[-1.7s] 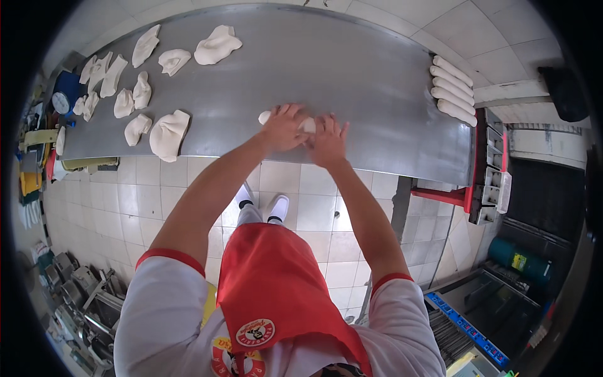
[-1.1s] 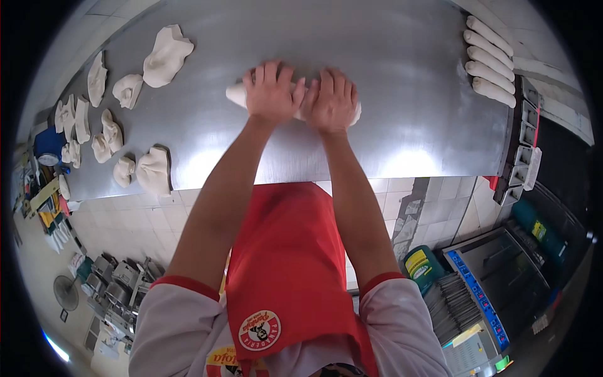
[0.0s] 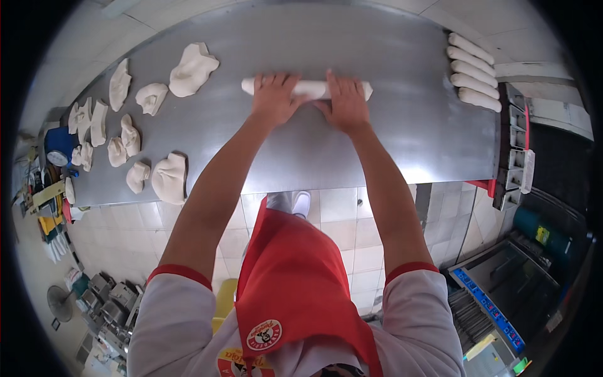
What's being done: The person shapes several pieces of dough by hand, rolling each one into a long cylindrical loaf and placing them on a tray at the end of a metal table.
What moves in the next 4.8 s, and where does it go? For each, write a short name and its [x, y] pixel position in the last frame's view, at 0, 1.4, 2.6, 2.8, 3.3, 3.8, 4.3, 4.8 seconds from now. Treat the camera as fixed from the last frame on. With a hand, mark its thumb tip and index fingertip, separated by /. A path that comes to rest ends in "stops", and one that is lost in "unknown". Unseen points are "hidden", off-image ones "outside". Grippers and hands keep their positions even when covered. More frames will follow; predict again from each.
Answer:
white dough piece: [308, 90] [323, 144] [305, 73] [305, 101] [333, 93] [322, 107] [324, 117] [361, 134]
left hand: [299, 92]/[296, 74] [317, 132]/[312, 123] [276, 55]/[265, 41] [281, 109]/[281, 90] [314, 86]/[310, 66] [253, 114]/[235, 106] [266, 109]/[261, 108] [305, 146]/[295, 113]
right hand: [320, 94]/[332, 72] [331, 133]/[339, 118] [346, 57]/[365, 43] [331, 112]/[344, 92] [329, 94]/[339, 76] [347, 118]/[370, 103] [367, 125]/[371, 102] [368, 115]/[394, 121]

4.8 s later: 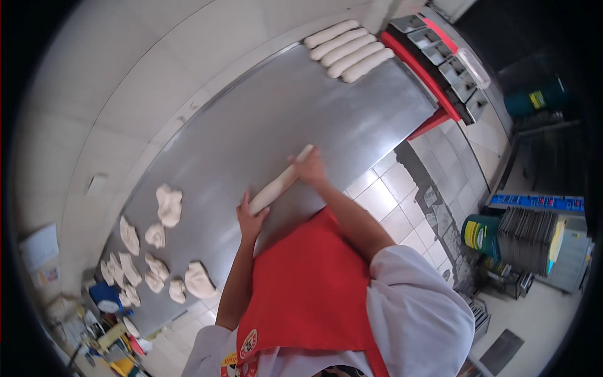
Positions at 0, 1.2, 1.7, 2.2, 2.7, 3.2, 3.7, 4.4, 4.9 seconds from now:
white dough piece: [282, 182] [370, 82] stops
white dough piece: [199, 280] [199, 280] [203, 275] [208, 279] [225, 218] [230, 213] [230, 214] [230, 213] [232, 208]
left hand: [267, 210]/[246, 194] [261, 217]/[259, 218] [202, 272]/[191, 271] [216, 282]/[209, 277] [227, 235]/[222, 226] [222, 235]/[219, 232] [223, 216]/[212, 212] [224, 223]/[213, 219] [229, 221]/[216, 213]
right hand: [290, 159]/[315, 146] [361, 87]/[372, 79] [245, 216]/[240, 205] [218, 271]/[208, 268] [215, 240]/[205, 224] [272, 277]/[273, 264] [258, 236]/[256, 222] [252, 214]/[246, 196] [247, 219]/[251, 201]

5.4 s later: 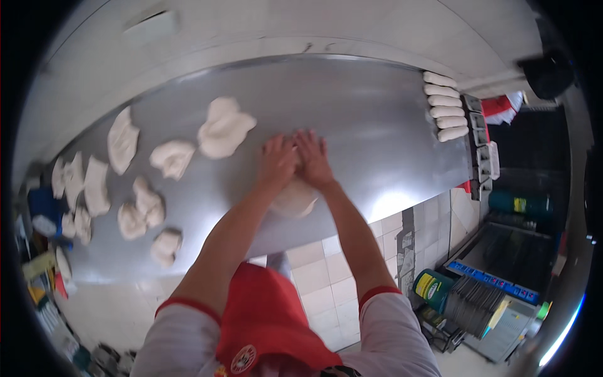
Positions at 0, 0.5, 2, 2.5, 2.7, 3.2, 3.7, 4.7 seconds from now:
white dough piece: [295, 187] [291, 181] [286, 196] [284, 190] [292, 198] [282, 201] [291, 193] [310, 207]
left hand: [294, 149]/[289, 138] [293, 142]/[287, 143] [295, 171]/[286, 170] [299, 171]/[291, 169] [306, 181]/[299, 176] [290, 183]/[283, 183] [310, 183]/[302, 179] [323, 199]/[322, 193]
right hand: [291, 162]/[296, 134] [289, 169]/[295, 150] [288, 197]/[294, 176] [298, 194]/[304, 169] [300, 201]/[308, 181] [291, 207]/[295, 185] [310, 198]/[312, 183] [317, 205]/[328, 191]

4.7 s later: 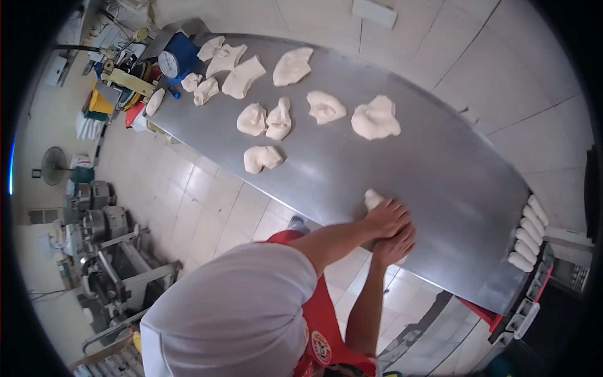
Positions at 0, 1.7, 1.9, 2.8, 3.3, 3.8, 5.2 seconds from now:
white dough piece: [387, 224] [415, 193] [396, 209] [398, 200] [397, 203] [389, 200] [397, 210]
left hand: [402, 226]/[405, 221] [435, 180]/[442, 166] [392, 208]/[403, 195] [381, 179]/[378, 162] [382, 178]/[380, 169] [399, 180]/[404, 162] [394, 194]/[390, 180]
right hand: [395, 226]/[410, 222] [440, 199]/[455, 198] [407, 221]/[420, 213] [424, 232]/[433, 238] [422, 239]/[433, 238] [400, 193]/[417, 187] [424, 227]/[433, 223]

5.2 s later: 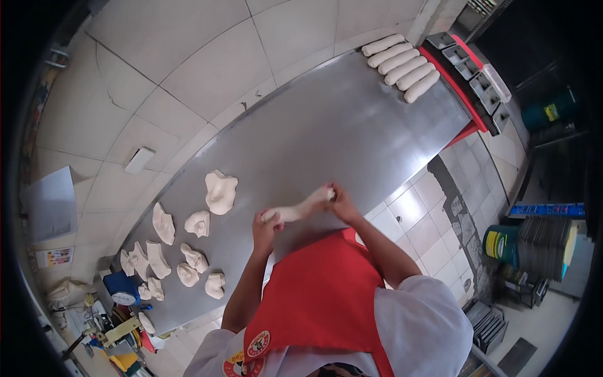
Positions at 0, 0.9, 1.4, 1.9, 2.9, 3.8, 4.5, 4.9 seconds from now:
white dough piece: [300, 209] [329, 69] stops
white dough piece: [220, 191] [218, 194] [226, 188] [264, 220] [268, 225] [265, 228] [271, 228] [271, 229]
left hand: [278, 213]/[270, 206] [221, 202]/[207, 207] [224, 193]/[218, 172] [267, 235]/[265, 220] [264, 185]/[263, 186] [271, 198]/[269, 196] stops
right hand: [318, 199]/[324, 185] [349, 161]/[352, 147] [330, 231]/[335, 218] [288, 247]/[286, 229] [272, 209]/[271, 197] [276, 219]/[276, 200] [278, 217]/[277, 198] [273, 217]/[274, 200]

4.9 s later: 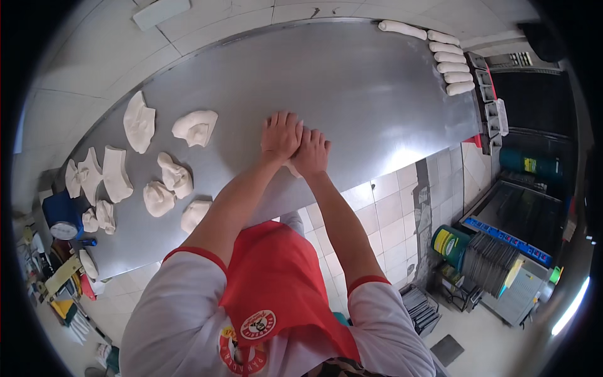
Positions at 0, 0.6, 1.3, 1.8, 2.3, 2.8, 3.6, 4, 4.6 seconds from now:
white dough piece: [294, 156] [295, 154] [293, 154] [286, 161] [280, 175] [305, 166] [312, 141] [301, 152] [306, 141]
left hand: [299, 118]/[292, 116] [300, 135]/[295, 132] [307, 144]/[300, 136] [296, 146]/[290, 143] [278, 182]/[281, 163] [308, 168]/[311, 154] [307, 135]/[307, 123] [296, 146]/[294, 128] [288, 146]/[287, 126]
right hand: [292, 143]/[301, 124] [298, 166]/[312, 146] [302, 164]/[313, 148] [293, 169]/[305, 151] [283, 184]/[292, 162] [312, 177]/[316, 156] [320, 143]/[329, 128] [296, 152]/[306, 136] [301, 147]/[311, 130]

